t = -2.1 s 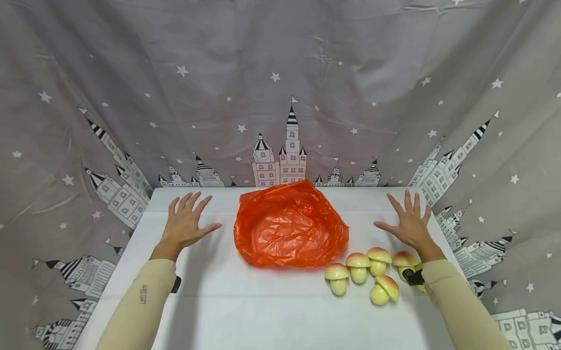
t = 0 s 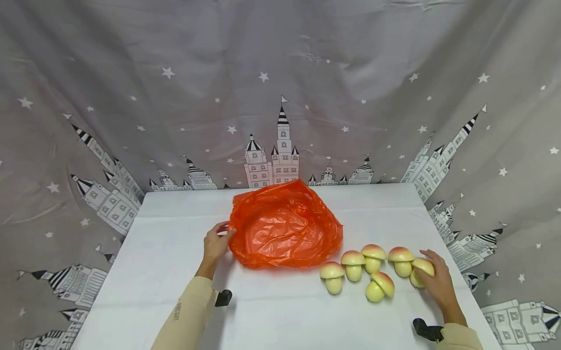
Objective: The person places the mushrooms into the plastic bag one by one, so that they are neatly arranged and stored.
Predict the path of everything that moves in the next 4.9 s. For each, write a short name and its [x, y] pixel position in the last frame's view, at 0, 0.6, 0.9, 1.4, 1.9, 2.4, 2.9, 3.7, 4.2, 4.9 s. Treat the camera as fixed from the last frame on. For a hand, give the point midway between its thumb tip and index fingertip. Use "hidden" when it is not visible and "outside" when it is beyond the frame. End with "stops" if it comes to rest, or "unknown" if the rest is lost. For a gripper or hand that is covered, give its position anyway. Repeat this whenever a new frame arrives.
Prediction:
yellow toy mushroom: [422, 271] [425, 272] [425, 272] [428, 269] [430, 260] [424, 250] [413, 240] [376, 220] [353, 214] [326, 209]
right hand: [406, 260] [416, 265] [416, 264] [418, 261] [420, 253] [413, 242] [402, 232] [366, 214] [343, 209] [315, 204]

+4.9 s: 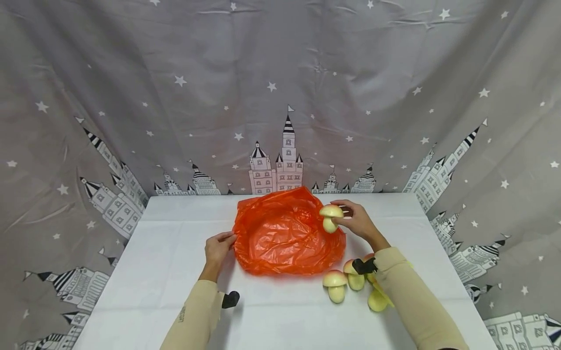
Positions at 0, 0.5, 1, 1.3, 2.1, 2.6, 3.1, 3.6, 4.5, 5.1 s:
yellow toy mushroom: [330, 216] [313, 218] [293, 216] [285, 218] [271, 219] [264, 221] stops
right hand: [320, 211] [303, 212] [284, 210] [275, 212] [262, 213] [255, 216] [256, 214] [260, 215] [278, 211] [306, 217]

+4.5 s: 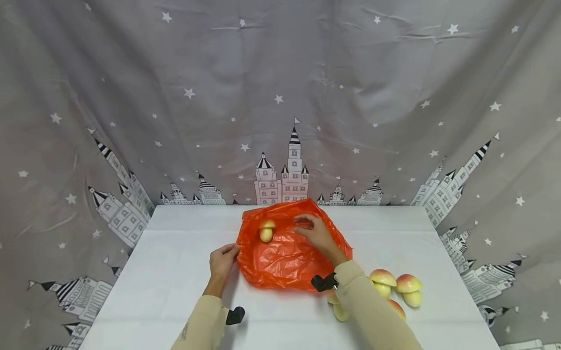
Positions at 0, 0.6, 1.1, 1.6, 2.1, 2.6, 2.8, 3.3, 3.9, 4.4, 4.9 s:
yellow toy mushroom: [409, 289] [409, 289] [409, 289] [409, 289] [409, 289] [409, 289] [411, 287] [413, 287] [414, 285] [418, 273] [403, 260]
right hand: [283, 222] [312, 229] [343, 236] [371, 250] [386, 263] [388, 274] [390, 274] [397, 279] [401, 275] [406, 264] [392, 251]

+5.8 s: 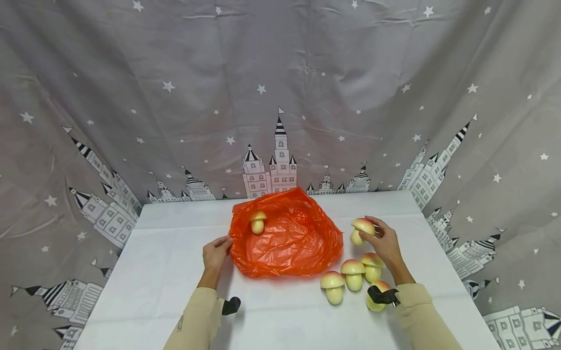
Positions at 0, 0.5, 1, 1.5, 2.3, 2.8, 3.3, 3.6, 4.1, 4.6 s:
yellow toy mushroom: [361, 229] [346, 227] [331, 224] [315, 224] [295, 223] [288, 222] [286, 217] [281, 218] stops
right hand: [351, 224] [336, 221] [321, 219] [305, 218] [286, 216] [278, 215] [276, 210] [271, 211] [268, 211] [267, 212]

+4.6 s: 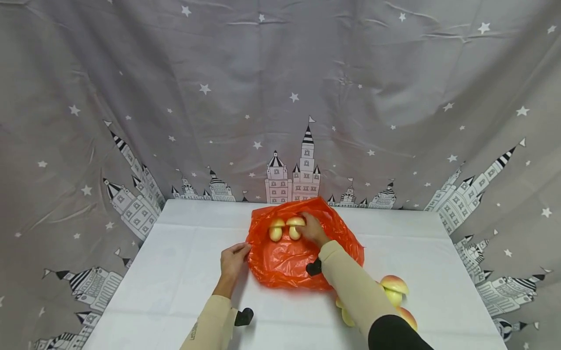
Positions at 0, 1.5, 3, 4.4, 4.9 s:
yellow toy mushroom: [394, 290] [394, 290] [397, 288] [392, 263] [378, 246]
right hand: [286, 219] [343, 241] [375, 275] [374, 252] [360, 239]

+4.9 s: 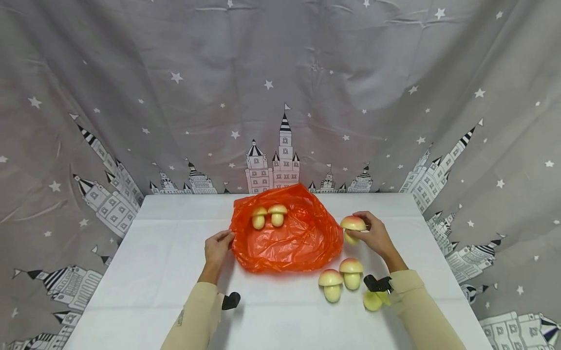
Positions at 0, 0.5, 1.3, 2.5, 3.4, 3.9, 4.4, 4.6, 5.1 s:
yellow toy mushroom: [353, 227] [336, 220] [316, 214] [297, 211] stops
right hand: [339, 223] [324, 214] [305, 208] [286, 205] [285, 207] [280, 210] [292, 215] [301, 219] [322, 233]

